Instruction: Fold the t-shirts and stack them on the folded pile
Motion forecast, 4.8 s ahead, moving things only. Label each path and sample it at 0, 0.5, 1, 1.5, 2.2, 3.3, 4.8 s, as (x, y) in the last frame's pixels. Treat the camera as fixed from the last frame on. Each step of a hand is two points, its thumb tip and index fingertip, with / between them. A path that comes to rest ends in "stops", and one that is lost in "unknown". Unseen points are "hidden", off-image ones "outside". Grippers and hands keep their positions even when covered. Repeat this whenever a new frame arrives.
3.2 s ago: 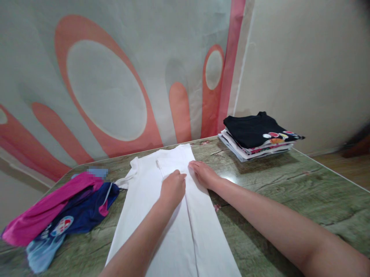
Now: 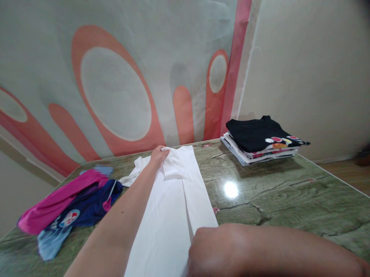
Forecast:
white t-shirt: (169, 209) (169, 210) (167, 205) (167, 198) (169, 192) (171, 191) (170, 209)
left hand: (170, 151)/(168, 150) (164, 152)/(163, 151) (161, 155)/(160, 153) (163, 160)/(157, 151) (184, 149)/(185, 145) (183, 144)/(185, 143) (179, 193)/(186, 187)

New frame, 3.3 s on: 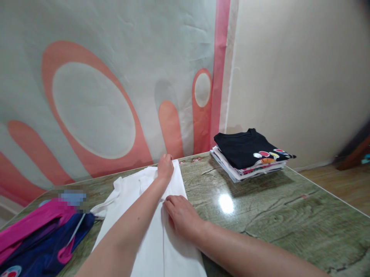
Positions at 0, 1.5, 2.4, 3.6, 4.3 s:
white t-shirt: (155, 223) (151, 253) (143, 263) (142, 260) (144, 244)
left hand: (171, 161)/(174, 160) (163, 228)/(172, 218) (160, 223)/(161, 206) (157, 231)/(162, 210) (141, 214)/(147, 205)
right hand: (172, 217)/(165, 209) (180, 205)/(168, 201) outside unknown

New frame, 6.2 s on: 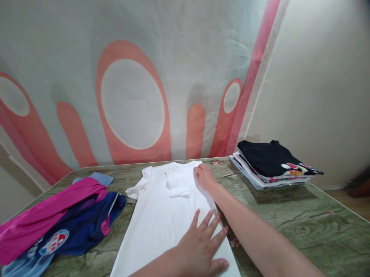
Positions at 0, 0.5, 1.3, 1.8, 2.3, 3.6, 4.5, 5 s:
white t-shirt: (171, 215) (172, 213) (172, 210) (177, 210) (179, 207) (182, 207) stops
right hand: (197, 172)/(195, 172) (204, 170)/(199, 171) (206, 170)/(202, 168) (206, 169)/(205, 167) (207, 168)/(205, 168) (206, 181)/(203, 174) (205, 184)/(199, 177) (203, 186)/(199, 181)

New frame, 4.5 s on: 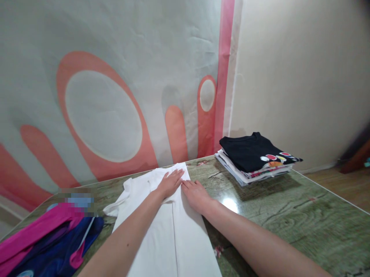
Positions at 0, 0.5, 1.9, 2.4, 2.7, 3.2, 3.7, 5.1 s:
white t-shirt: (163, 222) (164, 224) (160, 250) (149, 247) (149, 245) (155, 229) (154, 231) (153, 228)
left hand: (181, 180)/(185, 173) (188, 173)/(189, 167) (183, 201)/(187, 189) unknown
right hand: (187, 192)/(181, 185) (185, 194)/(183, 189) outside (173, 234)/(171, 213) (174, 230)/(171, 211) (164, 219)/(159, 214) (164, 218)/(158, 214) (164, 219)/(155, 214)

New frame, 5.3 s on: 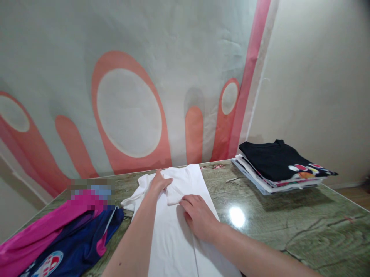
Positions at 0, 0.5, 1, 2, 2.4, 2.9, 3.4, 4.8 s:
white t-shirt: (172, 220) (172, 220) (172, 223) (173, 225) (174, 226) (173, 226) (175, 226) (176, 229)
left hand: (171, 180)/(164, 170) (173, 178)/(171, 169) (173, 183)/(173, 171) (185, 184)/(186, 167) (188, 185)/(190, 166) (184, 173)/(187, 165) (191, 183)/(189, 175) (196, 188)/(196, 176)
right hand: (187, 213)/(179, 206) (186, 218)/(177, 210) (184, 221)/(175, 210) (185, 220)/(179, 215) (183, 226)/(182, 230) (188, 215)/(181, 217) (189, 209)/(186, 210) (199, 198)/(191, 202)

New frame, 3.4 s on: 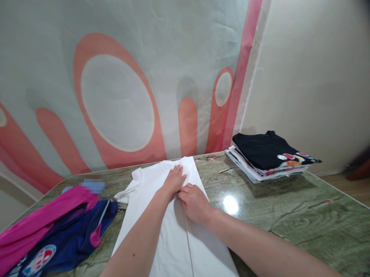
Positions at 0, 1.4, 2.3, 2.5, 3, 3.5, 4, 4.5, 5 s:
left hand: (185, 176)/(183, 168) (190, 180)/(189, 169) (178, 181)/(175, 173) (178, 183)/(177, 173) (174, 183)/(176, 174) (190, 181)/(192, 171) (190, 182)/(192, 171) (190, 182)/(192, 171) (191, 175)/(191, 168)
right hand: (182, 200)/(179, 201) (191, 190)/(184, 193) (193, 189)/(185, 189) (193, 189)/(185, 189) (192, 190)/(185, 190) (193, 192)/(187, 197) stops

